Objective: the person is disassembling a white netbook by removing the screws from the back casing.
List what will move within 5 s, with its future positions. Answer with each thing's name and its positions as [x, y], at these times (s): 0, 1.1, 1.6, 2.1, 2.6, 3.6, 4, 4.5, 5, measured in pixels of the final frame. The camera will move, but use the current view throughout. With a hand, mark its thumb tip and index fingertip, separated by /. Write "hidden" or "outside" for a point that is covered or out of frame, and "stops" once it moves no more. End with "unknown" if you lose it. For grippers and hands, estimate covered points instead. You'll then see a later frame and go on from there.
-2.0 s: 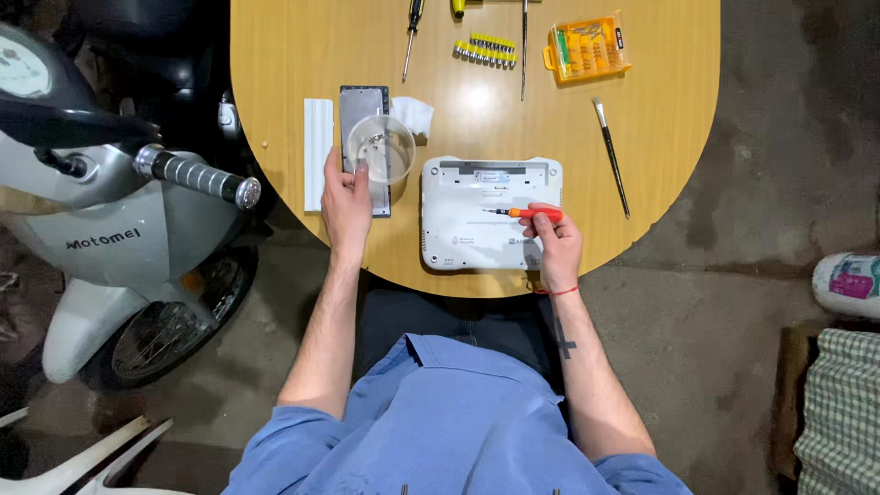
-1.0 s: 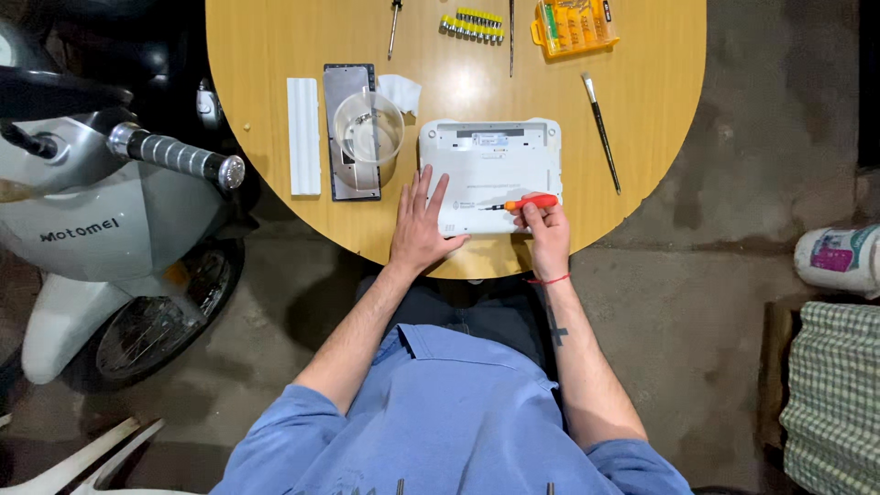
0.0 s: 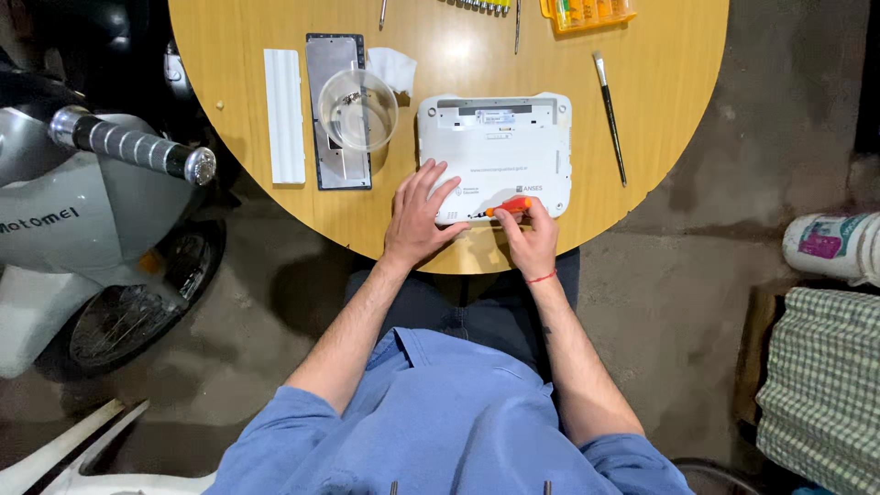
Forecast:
red-orange precision screwdriver: [506, 209] [485, 216] [474, 217] [471, 213] [479, 216] [477, 210] [478, 205] [474, 211] [480, 214]
left hand: [472, 227]/[458, 179] [469, 225]/[459, 179] [489, 242]/[483, 206] [481, 224]/[488, 203] [470, 221]/[487, 217] [484, 218]/[488, 209] [473, 207]/[487, 205] [481, 217]/[481, 208] [483, 219]/[488, 213]
right hand: [495, 209]/[504, 205] [474, 218]/[481, 210] [466, 225]/[476, 212] [579, 180]/[576, 168] [564, 178]/[569, 164] [559, 181]/[565, 165] [561, 179]/[568, 161] [560, 181]/[568, 165] [561, 182]/[567, 169]

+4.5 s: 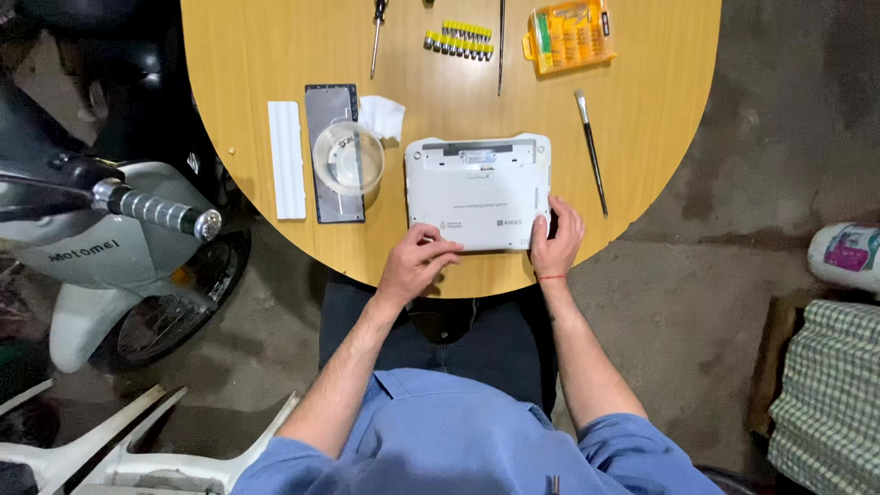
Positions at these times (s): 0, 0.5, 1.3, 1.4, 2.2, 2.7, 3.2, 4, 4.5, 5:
red-orange precision screwdriver: [451, 253] [455, 256] [456, 259] [455, 258] [455, 258] [469, 252] [465, 258] [470, 253] stops
left hand: [457, 258]/[457, 250] [459, 260]/[463, 256] [455, 263]/[463, 259] [460, 267]/[462, 257] [454, 262]/[462, 258] [445, 253]/[443, 223] [452, 267]/[440, 208] stops
right hand: [541, 216]/[549, 200] [541, 217]/[548, 204] [543, 215]/[546, 202] [543, 216]/[546, 202] [510, 234]/[516, 217] [466, 260]/[463, 239] [466, 261]/[460, 249] [472, 259]/[473, 239] stops

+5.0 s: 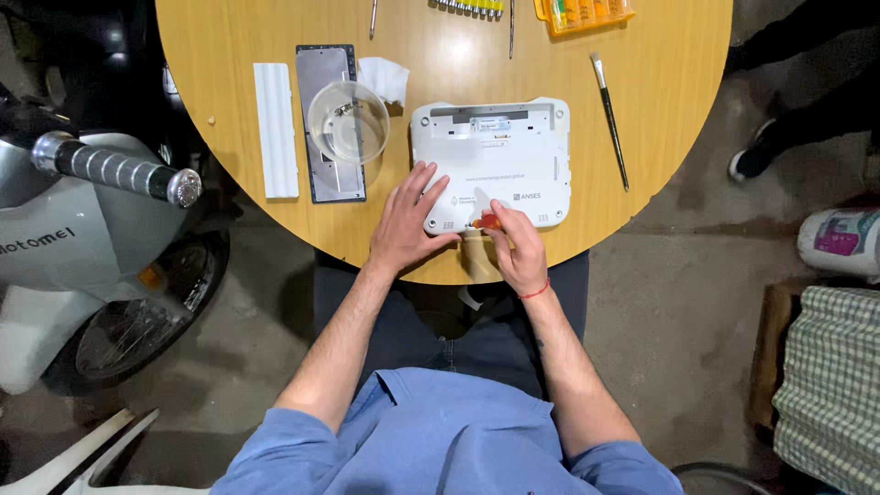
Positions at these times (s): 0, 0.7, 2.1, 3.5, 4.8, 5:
red-orange precision screwdriver: [485, 221] [470, 217] [468, 224] stops
right hand: [486, 229]/[492, 201] [472, 224]/[462, 208] [476, 231]/[460, 221] [476, 235]/[463, 224] [479, 234]/[460, 224] [469, 234]/[463, 225]

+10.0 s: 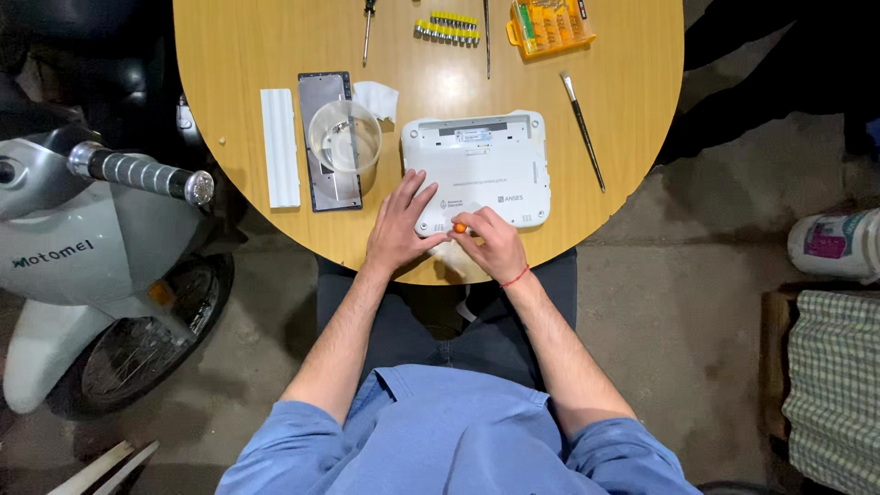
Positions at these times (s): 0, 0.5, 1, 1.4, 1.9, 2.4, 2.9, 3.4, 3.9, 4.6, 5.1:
red-orange precision screwdriver: [461, 228] [502, 201] [482, 217] [479, 216] [461, 216] [449, 217] [455, 219] [455, 217] [488, 206] [476, 215] [460, 216]
right hand: [452, 229]/[452, 221] [498, 203]/[514, 185] [476, 221]/[484, 199] [472, 224]/[475, 196] [458, 228]/[451, 206] [448, 226]/[443, 213] [455, 226]/[451, 215] [456, 222]/[449, 214] [491, 202]/[493, 189] [469, 221]/[470, 201] [457, 225]/[453, 208]

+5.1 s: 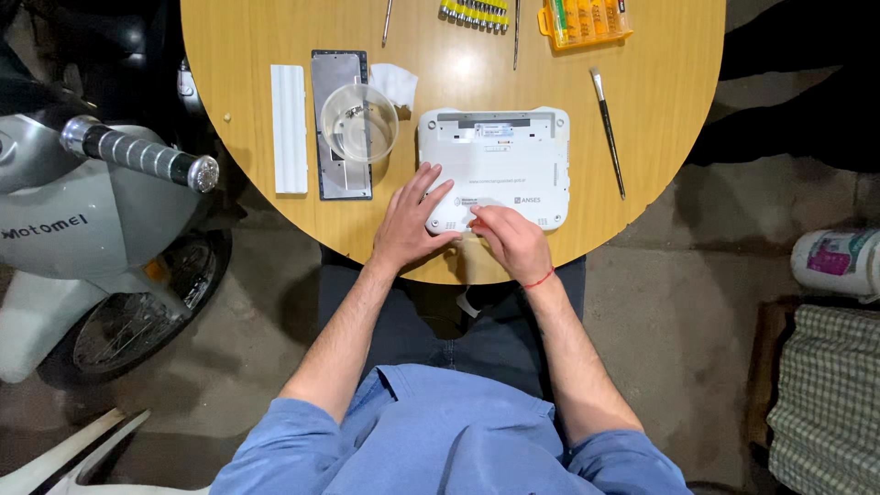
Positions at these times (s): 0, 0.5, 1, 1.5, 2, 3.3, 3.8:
red-orange precision screwdriver: [476, 217] [463, 216] [469, 219] [472, 220] [470, 217] [554, 187] [538, 192]
right hand: [472, 225]/[469, 208] [472, 227]/[456, 218] [469, 229]/[462, 217] [478, 223]/[464, 214] [475, 229]/[464, 220] [554, 191]/[571, 182] [537, 199]/[551, 189]

